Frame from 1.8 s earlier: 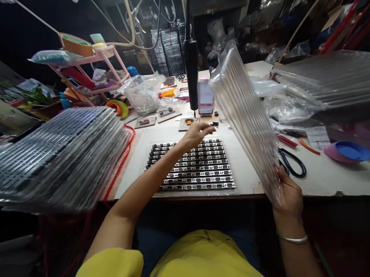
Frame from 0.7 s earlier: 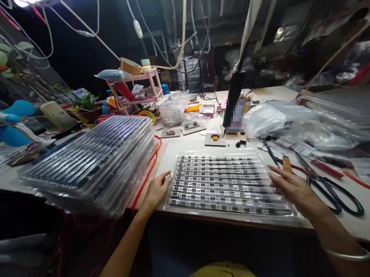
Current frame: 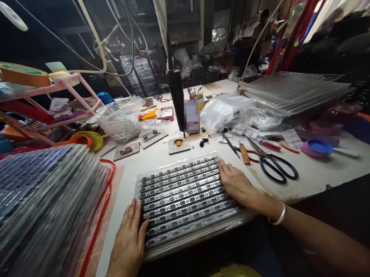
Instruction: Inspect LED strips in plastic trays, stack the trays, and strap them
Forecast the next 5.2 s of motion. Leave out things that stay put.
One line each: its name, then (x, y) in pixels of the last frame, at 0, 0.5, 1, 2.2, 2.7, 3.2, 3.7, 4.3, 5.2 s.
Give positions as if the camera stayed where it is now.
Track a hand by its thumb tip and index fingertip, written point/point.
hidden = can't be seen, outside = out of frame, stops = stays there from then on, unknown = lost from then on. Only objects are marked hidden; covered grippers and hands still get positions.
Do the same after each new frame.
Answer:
clear ribbed plastic tray: (188, 200) (201, 234) (187, 188) (192, 203) (194, 201) (194, 201) (194, 201) (191, 199) (194, 197)
clear ribbed plastic tray with white labels: (188, 203) (201, 237) (187, 190) (192, 197) (190, 185) outside (47, 177) stops
left hand: (145, 220)/(140, 200) outside/(138, 247) (100, 228)/(109, 220) (141, 220)/(140, 206) (131, 228)/(129, 209) outside (138, 233)/(133, 211) (161, 249)/(138, 212) (154, 242)/(139, 213)
right hand: (229, 174)/(217, 164) (263, 208)/(240, 196) (251, 177)/(245, 172) (235, 189)/(226, 176) (249, 197)/(241, 179) (240, 177)/(233, 169) (242, 178)/(237, 171) (237, 179)/(235, 170) (203, 246)/(202, 196)

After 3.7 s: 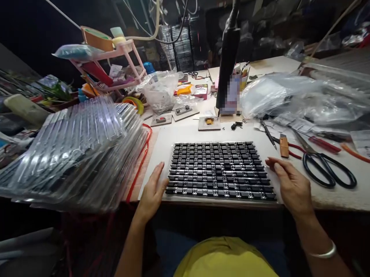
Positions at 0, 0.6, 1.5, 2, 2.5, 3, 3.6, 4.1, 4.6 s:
left hand: (168, 180)/(164, 164) (182, 198)/(169, 166) (179, 190)/(170, 167) (182, 193)/(171, 167) (172, 185)/(167, 166) (172, 162)/(166, 152) (181, 156)/(176, 144) (175, 155)/(169, 144) (176, 183)/(167, 163)
right hand: (275, 165)/(270, 159) (270, 163)/(267, 156) (219, 207)/(226, 170) (206, 227)/(206, 189) (269, 166)/(271, 149) (277, 166)/(274, 155) (280, 165)/(274, 154) (282, 165)/(274, 155) (286, 165)/(276, 155)

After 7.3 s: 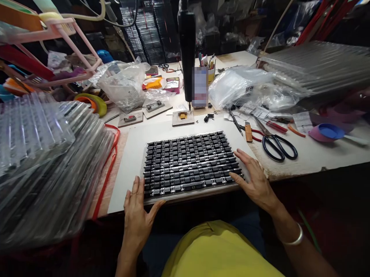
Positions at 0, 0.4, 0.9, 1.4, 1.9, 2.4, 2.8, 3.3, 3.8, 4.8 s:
knife with orange-brown handle: (249, 132) (249, 132) (249, 132) (249, 132) (249, 132) (249, 132) (249, 132) (247, 130) (209, 139) (168, 150)
left hand: (162, 198)/(143, 177) (162, 198)/(144, 177) (161, 198)/(138, 180) (160, 210)/(133, 191) (157, 200)/(132, 179) (155, 199)/(139, 176) (158, 200)/(145, 178) (159, 191)/(155, 175) (170, 185)/(168, 174) (178, 186)/(174, 172)
right hand: (232, 172)/(234, 153) (223, 179)/(230, 157) (229, 185)/(235, 159) (235, 191)/(238, 166) (231, 184)/(235, 158) (233, 185)/(234, 157) (243, 153)/(240, 146) (247, 131)/(248, 126) (211, 144)/(206, 135) (156, 157)/(163, 145)

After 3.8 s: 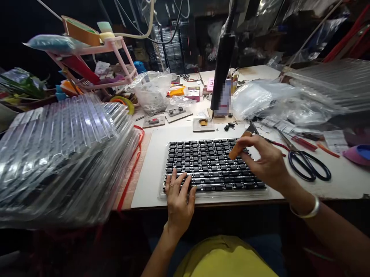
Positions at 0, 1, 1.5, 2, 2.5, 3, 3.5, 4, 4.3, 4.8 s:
knife with orange-brown handle: (239, 146) (193, 153) (193, 154) (212, 143) (292, 165) (292, 166) (291, 166) (288, 166) stops
left hand: (193, 187)/(193, 177) (201, 190)/(198, 176) (201, 189)/(199, 176) (198, 192)/(196, 175) (152, 199)/(150, 186) (185, 206)/(184, 195) (199, 204)/(199, 193) (220, 201)/(221, 191) (235, 201)/(237, 190) (240, 199)/(244, 190)
right hand: (243, 151)/(238, 143) (184, 158)/(189, 148) (183, 158)/(190, 148) (204, 144)/(206, 130) (282, 166)/(300, 157) (283, 166)/(300, 155) (285, 163)/(300, 153) (290, 161)/(300, 151) stops

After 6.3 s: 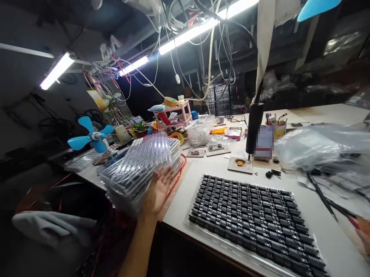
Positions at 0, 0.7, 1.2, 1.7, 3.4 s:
clear ribbed plastic tray: (249, 215) (249, 215) (249, 215) (238, 216) outside
clear ribbed plastic tray with white labels: (147, 158) (228, 176) (246, 215) (239, 212) hidden
left hand: (155, 168)/(163, 164) (163, 205)/(169, 191) (191, 200)/(192, 196) (197, 190)/(197, 184) outside

